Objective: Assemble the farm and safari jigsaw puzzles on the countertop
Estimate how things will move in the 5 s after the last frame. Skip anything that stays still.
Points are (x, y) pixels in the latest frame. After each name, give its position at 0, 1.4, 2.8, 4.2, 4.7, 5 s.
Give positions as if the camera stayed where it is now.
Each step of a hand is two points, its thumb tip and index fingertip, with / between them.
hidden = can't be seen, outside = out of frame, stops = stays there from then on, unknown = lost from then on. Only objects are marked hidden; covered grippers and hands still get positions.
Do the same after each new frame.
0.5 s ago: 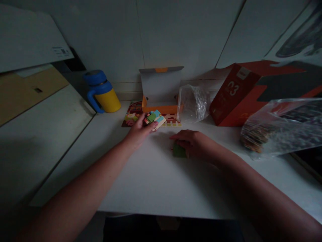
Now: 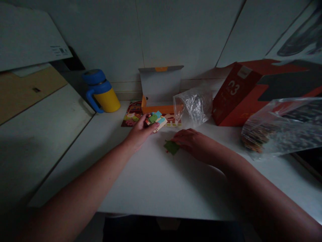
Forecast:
stack of jigsaw pieces: (156, 121) (167, 127) (165, 138) (146, 119) (150, 122) (152, 124)
green corner jigsaw piece: (172, 147) (171, 148) hidden (171, 144) (182, 146) (186, 148)
green and light blue jigsaw piece: hidden (169, 126) (168, 137) (160, 144) (163, 150) (163, 150)
green and cream jigsaw piece: hidden hidden hidden (146, 117) (149, 120) (152, 122)
left hand: (159, 123)/(154, 116) (171, 137)/(165, 117) (180, 149)/(172, 131) (154, 119)/(148, 115) (159, 123)/(152, 118) (162, 126)/(156, 121)
right hand: (179, 145)/(170, 144) (174, 133)/(175, 121) (174, 135)/(175, 133) (165, 150)/(169, 135) (183, 153)/(184, 143) (187, 156)/(189, 144)

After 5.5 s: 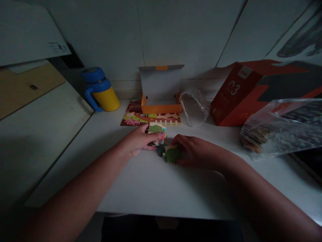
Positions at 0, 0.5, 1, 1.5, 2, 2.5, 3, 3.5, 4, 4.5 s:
stack of jigsaw pieces: (157, 132) (160, 136) (162, 136) (158, 127) (166, 133) (168, 139) (166, 134) (165, 137) (164, 133) (146, 119)
green corner jigsaw piece: (173, 154) (182, 153) (181, 155) (180, 138) (187, 140) stops
green and light blue jigsaw piece: (162, 151) (168, 153) (169, 155) (170, 138) hidden hidden hidden hidden hidden (175, 137)
green and cream jigsaw piece: (156, 128) (159, 133) (160, 133) (156, 124) (166, 132) (170, 138) (194, 127) (197, 130) (201, 134) (204, 138)
cream jigsaw piece with red and teal patches: hidden hidden hidden hidden hidden hidden (169, 132) (170, 135) (185, 120) (155, 142)
teal and red jigsaw piece: hidden hidden hidden hidden hidden hidden hidden hidden (164, 133) (146, 117)
left hand: (166, 135)/(161, 130) (170, 139)/(165, 134) (171, 140)/(166, 136) (167, 130)/(162, 124) (175, 140)/(171, 131) (179, 149)/(174, 138) (175, 141)/(170, 132) (177, 144)/(173, 134) (174, 139)/(170, 128) (155, 118)/(149, 116)
right hand: (180, 163)/(174, 148) (186, 162)/(186, 151) (184, 161)/(183, 150) (183, 142)/(182, 136) (179, 132)/(177, 124) (174, 139)/(174, 132) (195, 122)/(196, 124) (178, 135)/(179, 128) (192, 117)/(192, 121) (171, 136)/(168, 130)

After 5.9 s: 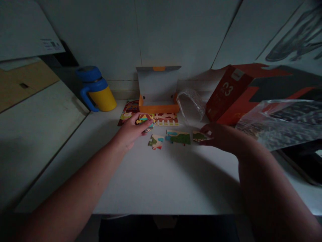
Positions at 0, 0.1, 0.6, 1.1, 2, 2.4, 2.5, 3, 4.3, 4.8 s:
stack of jigsaw pieces: (145, 121) (143, 119) (135, 113) (135, 114) (137, 116) (138, 116) (139, 116) (143, 119) (149, 122) (149, 120)
green and cream jigsaw piece: (201, 138) (201, 138) (174, 135) (142, 142) stops
teal and red jigsaw piece: (144, 120) (143, 118) (134, 112) (135, 113) (137, 115) (138, 115) (139, 115) (143, 117) (159, 119) (161, 117)
left hand: (155, 121)/(149, 118) (153, 118)/(147, 116) (142, 111)/(138, 109) (143, 111)/(139, 110) (144, 113)/(141, 111) (144, 113)/(141, 112) (146, 114)/(142, 112) (153, 120)/(150, 115) (157, 129)/(155, 118) (156, 124)/(152, 116)

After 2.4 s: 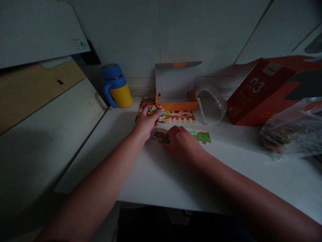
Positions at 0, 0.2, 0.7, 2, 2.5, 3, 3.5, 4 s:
stack of jigsaw pieces: (155, 112) (157, 112) (162, 114) (168, 118) (167, 116) (168, 117) (170, 118) (172, 118)
teal and red jigsaw piece: (155, 111) (157, 111) (162, 113) (179, 115) (180, 113) (180, 116) (225, 134) (231, 137)
left hand: (163, 109)/(158, 108) (165, 110)/(159, 108) (172, 116)/(168, 111) (176, 125)/(173, 114) (175, 120)/(169, 112) (175, 122)/(169, 113) stops
right hand: (165, 143)/(167, 140) (164, 144)/(162, 141) (174, 125)/(174, 115) (184, 113)/(189, 114) (184, 111)/(184, 111) (182, 113)/(182, 115) (222, 128)/(223, 130) (226, 120)/(239, 118)

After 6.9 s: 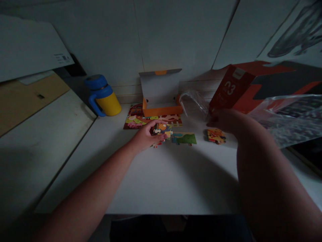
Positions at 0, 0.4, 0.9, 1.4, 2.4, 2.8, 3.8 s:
stack of jigsaw pieces: (162, 130) (161, 133) (162, 130) (162, 130) (149, 121) (149, 121) (156, 128)
brown and orange jigsaw piece: (163, 129) (165, 131) (200, 130) (216, 135) stops
cream jigsaw piece with blue stripe: hidden hidden (163, 128) (164, 128) (162, 138) (156, 141) (156, 142)
blue and cream jigsaw piece: hidden hidden hidden hidden (150, 119) (150, 120) (160, 126)
left hand: (167, 137)/(166, 125) (170, 141)/(167, 126) (167, 137)/(165, 124) (167, 137)/(165, 124) (156, 123)/(150, 115) (156, 123)/(150, 115) (163, 136)/(160, 120)
right hand: (204, 124)/(209, 125) (167, 132)/(173, 130) (199, 124)/(201, 125) (202, 124)/(213, 125) (167, 132)/(166, 133) (161, 136)/(162, 136) (163, 127)/(167, 124)

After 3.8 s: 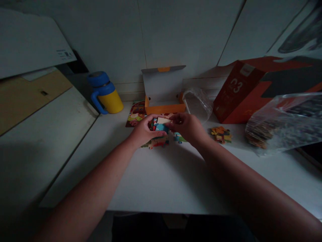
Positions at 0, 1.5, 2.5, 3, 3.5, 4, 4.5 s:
stack of jigsaw pieces: (159, 126) (153, 120) (149, 117) stops
blue and cream jigsaw piece: (163, 124) (173, 119) (167, 144) (159, 144) (166, 149) (170, 143) (170, 144)
left hand: (166, 134)/(163, 118) (161, 127)/(155, 115) (156, 120)/(149, 112) stops
right hand: (166, 125)/(169, 122) (178, 127)/(178, 118) (165, 153)/(157, 142) (159, 149)/(152, 136) (167, 147)/(163, 138) (172, 147)/(167, 141) (171, 148)/(165, 143)

